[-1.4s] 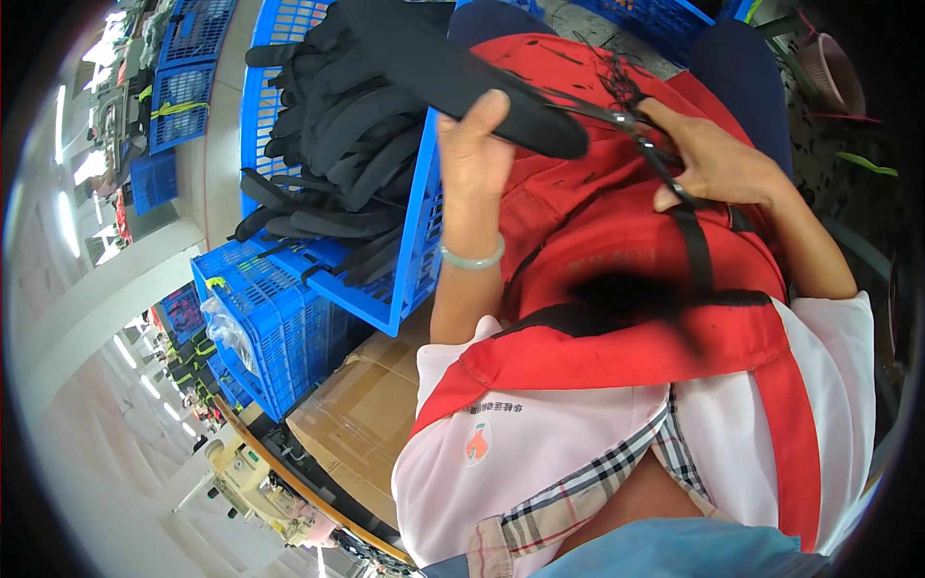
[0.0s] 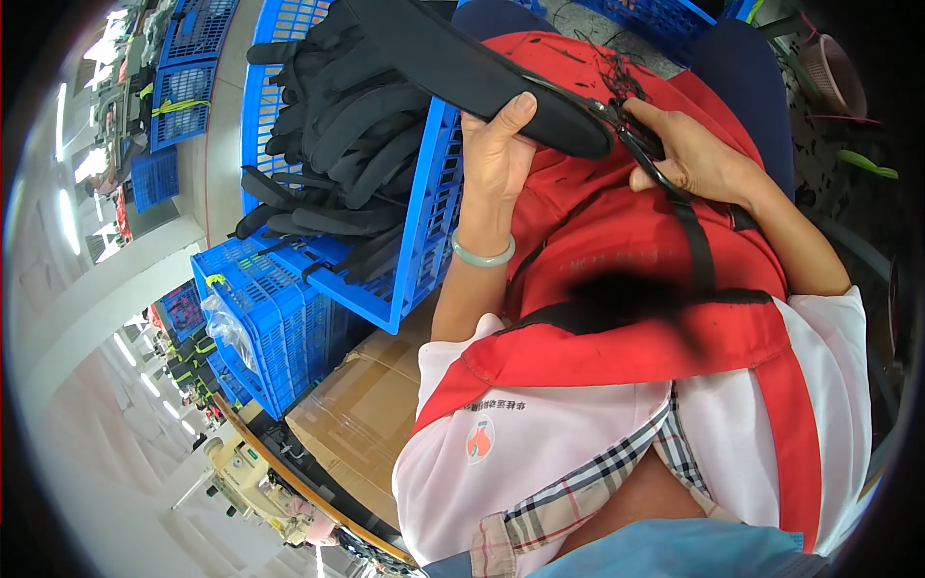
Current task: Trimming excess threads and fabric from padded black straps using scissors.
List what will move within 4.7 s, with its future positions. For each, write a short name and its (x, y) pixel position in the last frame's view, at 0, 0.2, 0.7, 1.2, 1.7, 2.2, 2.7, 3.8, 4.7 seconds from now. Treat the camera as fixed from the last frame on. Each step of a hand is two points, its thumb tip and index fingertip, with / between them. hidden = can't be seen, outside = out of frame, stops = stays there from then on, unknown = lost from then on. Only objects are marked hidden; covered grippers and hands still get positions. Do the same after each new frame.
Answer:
padded black strap: (423, 49) (426, 50) (433, 44) (435, 41) (442, 40) (443, 45) (444, 45) (446, 48) (449, 53)
black-handled metal scissors: (610, 117) (613, 116) (608, 107) (602, 100) (601, 103) (597, 100) (600, 93) (594, 90) (591, 89)
left hand: (530, 100)/(508, 72) (527, 99)/(506, 71) (527, 99)/(511, 68) (526, 92)/(503, 62) (537, 94)/(518, 66) (538, 97)/(521, 69) (526, 85)/(505, 60) (532, 89)/(511, 64) (522, 81)/(499, 56)
right hand: (626, 190)/(625, 120) (634, 196)/(632, 120) (623, 151)/(633, 122) (622, 139)/(619, 105) (629, 168)/(622, 100) (622, 143)/(614, 99) (621, 129)/(615, 91) (614, 126)/(613, 87) (606, 124)/(613, 95)

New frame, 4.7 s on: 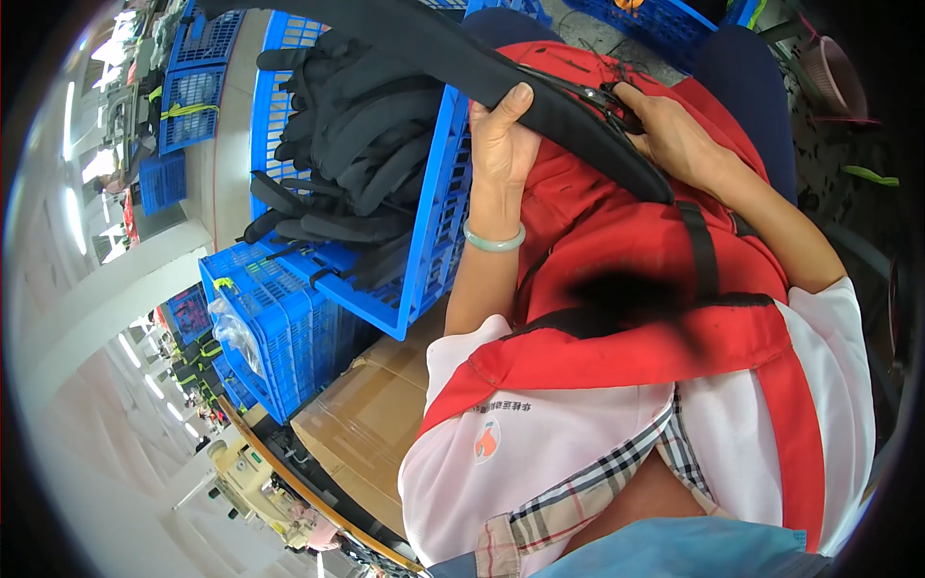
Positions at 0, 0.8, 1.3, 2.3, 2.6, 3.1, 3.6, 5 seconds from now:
padded black strap: (460, 62) (463, 75) (485, 92) (493, 99) (499, 104) (503, 103) (503, 98) (588, 2)
black-handled metal scissors: (597, 98) (585, 93) (588, 96) (589, 102) (594, 104) (580, 101) (570, 94) (685, 1)
left hand: (530, 91)/(508, 66) (485, 98)/(473, 77) (517, 97)/(496, 74) (529, 107)/(501, 82) (502, 96)/(489, 77) (516, 102)/(493, 79) (519, 100)/(501, 76) (551, 24)/(562, 12)
right hand: (612, 133)/(618, 104) (603, 132)/(606, 101) (623, 130)/(608, 85) (614, 130)/(614, 107) (617, 136)/(612, 106) (607, 130)/(607, 109) (598, 129)/(594, 102) outside/(670, 3)

